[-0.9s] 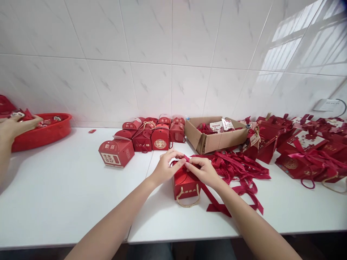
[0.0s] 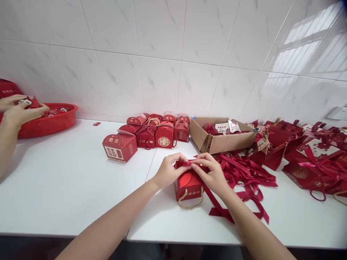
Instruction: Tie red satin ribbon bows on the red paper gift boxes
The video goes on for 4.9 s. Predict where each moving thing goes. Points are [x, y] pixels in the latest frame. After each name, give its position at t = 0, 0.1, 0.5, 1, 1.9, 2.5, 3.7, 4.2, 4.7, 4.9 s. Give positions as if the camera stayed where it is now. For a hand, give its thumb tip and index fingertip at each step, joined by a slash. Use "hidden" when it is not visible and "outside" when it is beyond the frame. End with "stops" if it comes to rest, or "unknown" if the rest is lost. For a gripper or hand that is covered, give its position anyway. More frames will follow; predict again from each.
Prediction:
red satin ribbon bow: [188, 164] [188, 164] [190, 164] [188, 162] [194, 169] [193, 170] [190, 172] stops
left hand: [189, 166]/[187, 165] [189, 165]/[187, 165] [189, 166]/[189, 166] [187, 162]/[184, 159] [190, 171]/[191, 171] [189, 170]/[189, 170] [187, 167]/[190, 161] stops
right hand: [193, 166]/[190, 164] [192, 168]/[189, 163] [196, 166]/[192, 167] [191, 166]/[187, 170] [200, 167]/[197, 162] [208, 167]/[204, 162] [202, 171]/[195, 178] [204, 172]/[189, 172] [205, 176]/[190, 178] [206, 177]/[191, 178]

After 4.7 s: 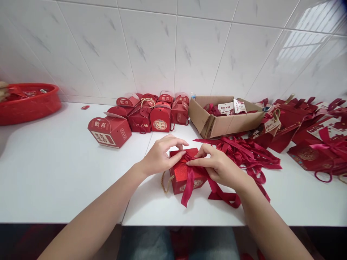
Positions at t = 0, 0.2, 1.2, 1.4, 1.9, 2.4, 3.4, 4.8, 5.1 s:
left hand: [182, 152]/[188, 147] [181, 151]/[187, 146] [183, 159]/[184, 159] [185, 158]/[185, 159] [186, 157]/[184, 157] [185, 157]/[183, 157] [192, 163]/[179, 160] [193, 162]/[174, 161] [192, 161]/[176, 159]
right hand: [204, 162]/[187, 165] [205, 163]/[187, 165] [203, 165]/[185, 167] [203, 164]/[186, 166] [196, 160]/[194, 152] [196, 158]/[192, 160] [200, 160]/[193, 161] [202, 153]/[204, 157] [201, 150]/[202, 153]

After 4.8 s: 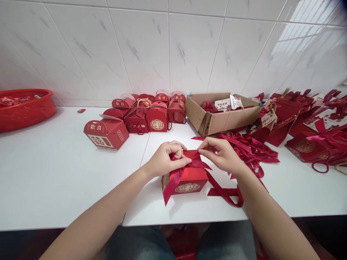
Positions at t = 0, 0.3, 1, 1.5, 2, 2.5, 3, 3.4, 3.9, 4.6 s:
red gift box with gold rope handle: [187, 176] [187, 174] [186, 179] [185, 180] [184, 181] [184, 182] [184, 181] [188, 171] [183, 172] [183, 173]
red satin ribbon bow: [191, 160] [191, 158] [187, 160] [185, 161] [184, 163] [183, 163] [183, 162] [184, 154] [183, 158] [190, 160]
left hand: [190, 160]/[172, 160] [190, 159]/[173, 158] [187, 160]/[182, 163] [186, 160]/[183, 163] [188, 158]/[180, 163] [186, 157]/[176, 162] [183, 156]/[173, 161] [181, 151]/[170, 156] [182, 151]/[174, 151] [189, 159]/[188, 160]
right hand: [199, 150]/[201, 154] [198, 148]/[199, 150] [191, 162]/[186, 157] [186, 167]/[184, 164] [184, 167]/[186, 165] [184, 167]/[189, 172] [186, 165]/[192, 171] [196, 144]/[192, 142] [205, 140]/[205, 161] [201, 174]/[214, 180]

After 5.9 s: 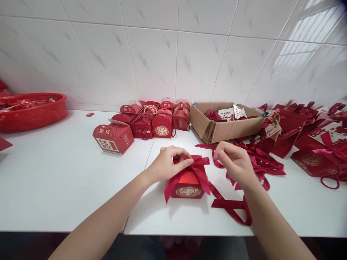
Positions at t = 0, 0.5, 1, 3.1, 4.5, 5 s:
red gift box with gold rope handle: [187, 181] [186, 179] [187, 181] [314, 182] stops
red satin ribbon bow: [191, 163] [187, 163] [188, 165] hidden [337, 179] [337, 179]
red gift box with red rope handle: [162, 125] [162, 125] [162, 125] [162, 125] [188, 138] [187, 140]
left hand: [192, 161]/[190, 162] [182, 159]/[179, 161] [184, 155]/[184, 159] [175, 147]/[170, 142] [182, 139]/[178, 126] [173, 138]/[181, 125]
right hand: [213, 155]/[217, 164] [202, 166]/[194, 155] [199, 160]/[195, 153] [222, 118]/[236, 96] [194, 149]/[195, 146] [206, 123]/[203, 122]

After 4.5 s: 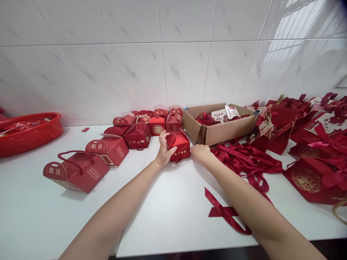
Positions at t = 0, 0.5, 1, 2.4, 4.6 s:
red gift box with red rope handle: [178, 147] [178, 148] [178, 149] [178, 152] [183, 158]
long red satin ribbon: hidden [204, 137] [193, 139] [191, 139] [199, 142]
left hand: [175, 147]/[170, 134] [166, 147]/[174, 133] [166, 147]/[173, 133] [166, 149]/[174, 134] [175, 153]/[179, 141]
right hand: [188, 156]/[190, 152] [195, 129]/[193, 128] [189, 135]/[189, 131] [188, 140]/[191, 139] [258, 92]/[261, 84]

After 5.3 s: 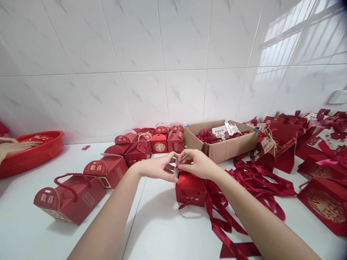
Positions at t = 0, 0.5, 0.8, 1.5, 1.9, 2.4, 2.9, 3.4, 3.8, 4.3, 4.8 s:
red gift box with red rope handle: [191, 188] [193, 188] [192, 188] [191, 182] [191, 182] [191, 182] [189, 184] [192, 193] [194, 193] [195, 196] [187, 208]
long red satin ribbon: [192, 170] [189, 172] [189, 172] [191, 164] [187, 162] [187, 163] [185, 166] [185, 174] [191, 174] [191, 178] [183, 187]
left hand: [178, 181]/[184, 164] [180, 163]/[176, 161] [181, 164]/[179, 167] [156, 121]/[155, 124] [120, 110]/[120, 113] [131, 122]/[125, 112] [140, 127]/[138, 112] [136, 122]/[124, 106] [152, 124]/[143, 113] [147, 118]/[130, 107] [149, 115]/[136, 108]
right hand: [179, 168]/[179, 165] [179, 166]/[180, 165] [180, 166]/[181, 165] [225, 177]/[215, 169] [215, 173]/[219, 174] [214, 141]/[217, 142] [221, 131]/[213, 132] [219, 133]/[222, 139] [232, 126]/[238, 129] [237, 122]/[244, 128] [224, 124]/[228, 130]

